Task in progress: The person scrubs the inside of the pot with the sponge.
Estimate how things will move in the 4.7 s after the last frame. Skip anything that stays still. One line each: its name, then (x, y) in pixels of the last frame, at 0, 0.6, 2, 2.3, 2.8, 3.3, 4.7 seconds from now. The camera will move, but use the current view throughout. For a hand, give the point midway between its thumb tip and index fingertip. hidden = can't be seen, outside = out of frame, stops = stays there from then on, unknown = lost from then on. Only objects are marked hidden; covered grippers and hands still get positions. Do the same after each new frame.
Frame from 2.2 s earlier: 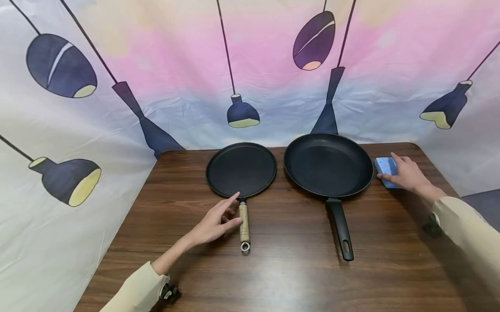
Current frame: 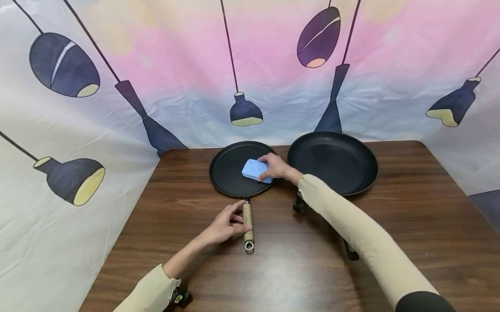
light blue sponge: (257, 171) (251, 178) (235, 153) (252, 152) (260, 168) (242, 184) (252, 152)
right hand: (252, 168) (245, 178) (230, 154) (248, 156) (253, 167) (237, 184) (246, 152)

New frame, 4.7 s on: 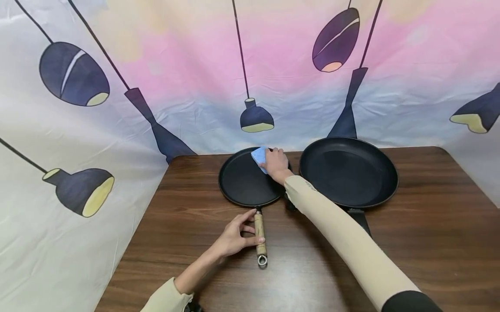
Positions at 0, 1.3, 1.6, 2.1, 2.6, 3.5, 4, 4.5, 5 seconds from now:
light blue sponge: (263, 159) (250, 190) (240, 188) (244, 162) (269, 164) (242, 188) (245, 161) (270, 169) (264, 184)
right hand: (256, 158) (242, 193) (232, 188) (239, 164) (263, 165) (235, 191) (240, 163) (264, 171) (258, 189)

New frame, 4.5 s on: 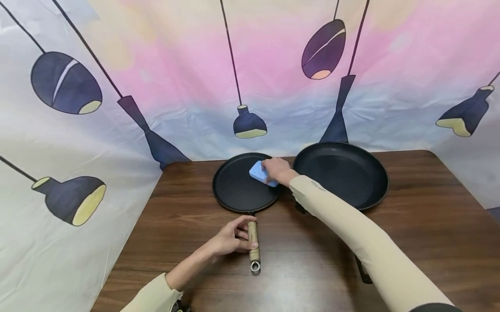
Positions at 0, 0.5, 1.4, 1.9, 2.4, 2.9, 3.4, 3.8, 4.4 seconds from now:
light blue sponge: (263, 173) (258, 189) (229, 172) (251, 163) (262, 172) (262, 185) (245, 198) (253, 187) (241, 193)
right hand: (257, 175) (252, 194) (223, 174) (246, 166) (257, 174) (257, 189) (241, 202) (250, 190) (238, 197)

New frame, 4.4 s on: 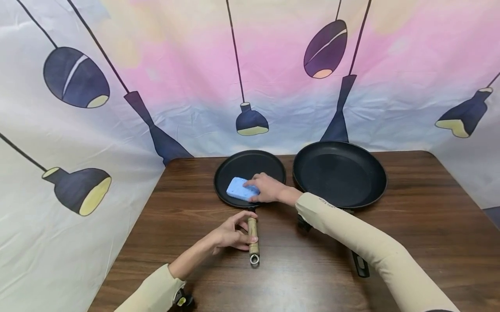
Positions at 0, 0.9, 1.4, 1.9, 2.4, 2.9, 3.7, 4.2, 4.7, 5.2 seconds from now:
light blue sponge: (242, 189) (245, 162) (231, 176) (248, 162) (237, 172) (241, 169) (253, 164) (250, 167) (240, 178) (237, 183)
right hand: (240, 193) (238, 166) (229, 179) (245, 165) (235, 176) (239, 174) (250, 168) (247, 173) (241, 182) unknown

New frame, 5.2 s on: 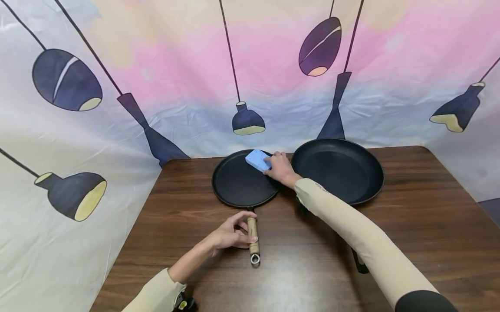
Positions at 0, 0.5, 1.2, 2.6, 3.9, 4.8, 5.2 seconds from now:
light blue sponge: (235, 183) (231, 189) (243, 177) (263, 167) (253, 186) (264, 164) (264, 171)

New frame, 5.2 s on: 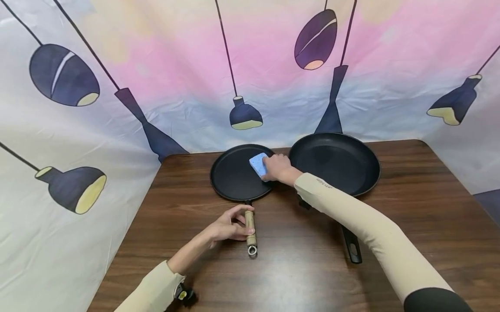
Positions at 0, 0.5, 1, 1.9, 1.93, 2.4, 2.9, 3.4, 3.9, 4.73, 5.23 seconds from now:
light blue sponge: (262, 166) (253, 164) (317, 152) (327, 142) (329, 141) (362, 150) (365, 185) (319, 183) (310, 169) (312, 145) (345, 141)
left hand: (247, 222) (247, 221) (274, 213) (351, 229) stops
right hand: (256, 171) (251, 168) (313, 154) (325, 145) (328, 145) (361, 152) (353, 188) (307, 177) (305, 174) (309, 150) (342, 145)

